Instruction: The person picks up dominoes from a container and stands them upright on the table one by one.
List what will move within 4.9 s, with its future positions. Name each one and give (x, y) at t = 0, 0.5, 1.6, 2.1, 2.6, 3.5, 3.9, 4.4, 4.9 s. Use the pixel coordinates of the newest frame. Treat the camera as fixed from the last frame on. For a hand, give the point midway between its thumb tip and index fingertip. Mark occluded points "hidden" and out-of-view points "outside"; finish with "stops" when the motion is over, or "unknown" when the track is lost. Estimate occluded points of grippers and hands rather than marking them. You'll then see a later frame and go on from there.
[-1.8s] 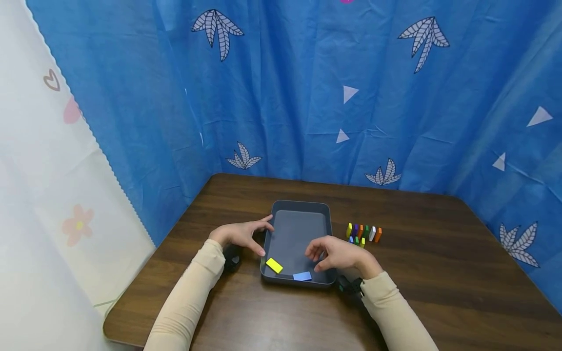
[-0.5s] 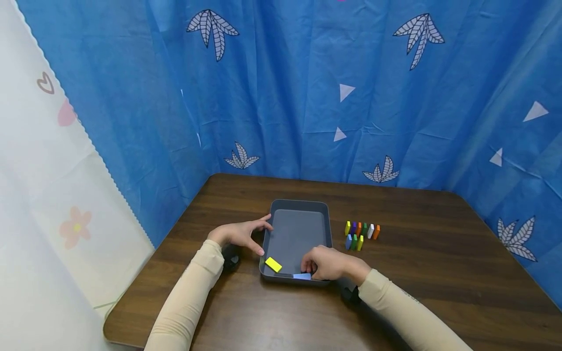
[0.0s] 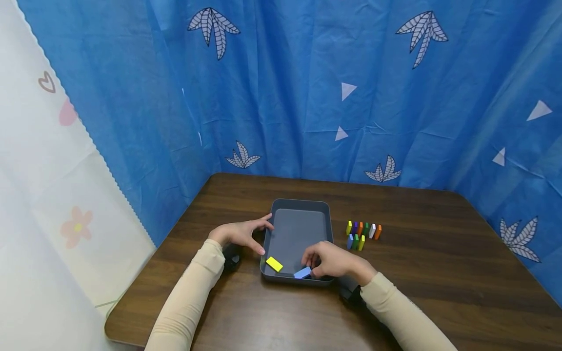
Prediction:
light blue domino: (302, 273) (305, 264) (317, 241) (331, 237) (348, 231) (370, 235) (371, 237) (369, 240) (368, 243)
right hand: (307, 274) (309, 264) (324, 242) (336, 233) (351, 226) (375, 230) (376, 231) (374, 235) (372, 238)

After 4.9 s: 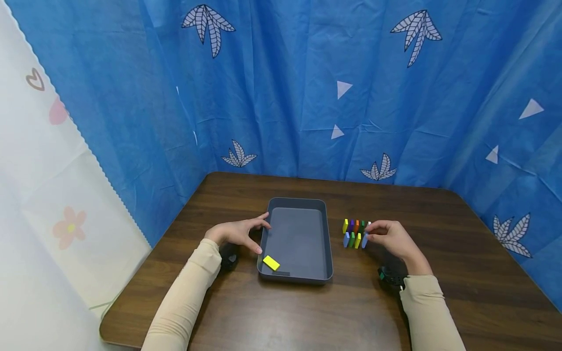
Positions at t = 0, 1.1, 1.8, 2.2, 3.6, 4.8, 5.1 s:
right hand: (368, 236) (367, 238) (366, 238) (366, 237) (300, 231) (281, 274) (281, 277)

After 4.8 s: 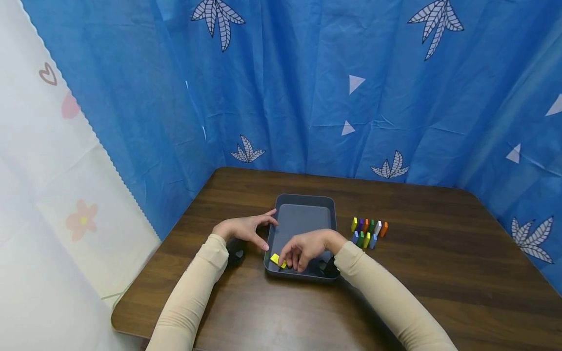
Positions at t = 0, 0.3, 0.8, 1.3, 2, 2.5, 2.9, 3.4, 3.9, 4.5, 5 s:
black domino: (288, 270) (288, 270) (288, 270) (288, 270) (290, 270) (292, 268) (293, 256) (300, 245) (310, 244) (326, 236) (336, 227)
right hand: (288, 272) (288, 275) (290, 275) (291, 274) (293, 275) (293, 274) (292, 259) (298, 246) (306, 246) (325, 240) (337, 234)

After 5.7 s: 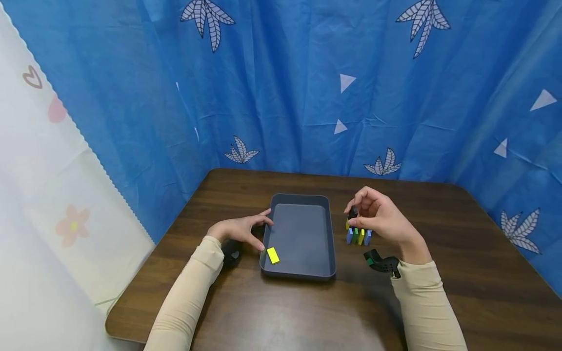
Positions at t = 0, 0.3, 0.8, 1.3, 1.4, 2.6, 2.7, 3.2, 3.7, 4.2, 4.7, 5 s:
black domino: (353, 214) (370, 209) (388, 211) (384, 228) (383, 229) (376, 237) stops
right hand: (354, 218) (372, 211) (387, 213) (385, 229) (385, 231) (377, 240) (377, 240) (375, 241) (375, 242) (375, 242) (381, 242) (384, 237)

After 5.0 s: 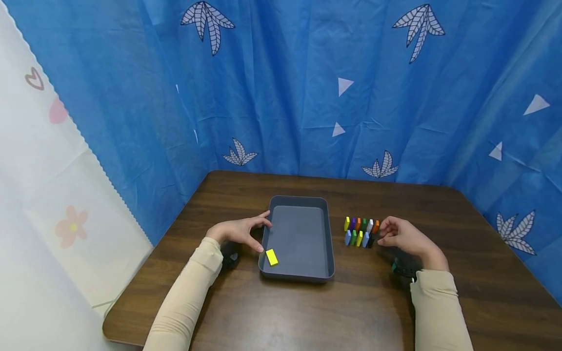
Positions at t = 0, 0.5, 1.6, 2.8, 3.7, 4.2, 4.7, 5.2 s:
yellow domino: (271, 256) (271, 256) (271, 256) (271, 256) (273, 256) (272, 253) (273, 250) (277, 241)
right hand: (382, 239) (364, 222) (293, 212) (277, 247) (272, 257) (270, 257) (272, 256) (276, 245)

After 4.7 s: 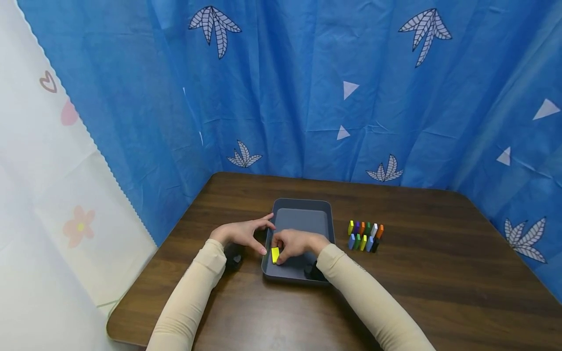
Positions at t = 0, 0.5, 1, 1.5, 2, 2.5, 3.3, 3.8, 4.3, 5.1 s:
yellow domino: (275, 254) (279, 245) (282, 236) (285, 232) (293, 230) (311, 225) (344, 218) (373, 217) (387, 225) (386, 241)
right hand: (274, 260) (278, 249) (281, 240) (282, 236) (289, 233) (305, 227) (341, 215) (371, 217) (386, 225) (387, 242)

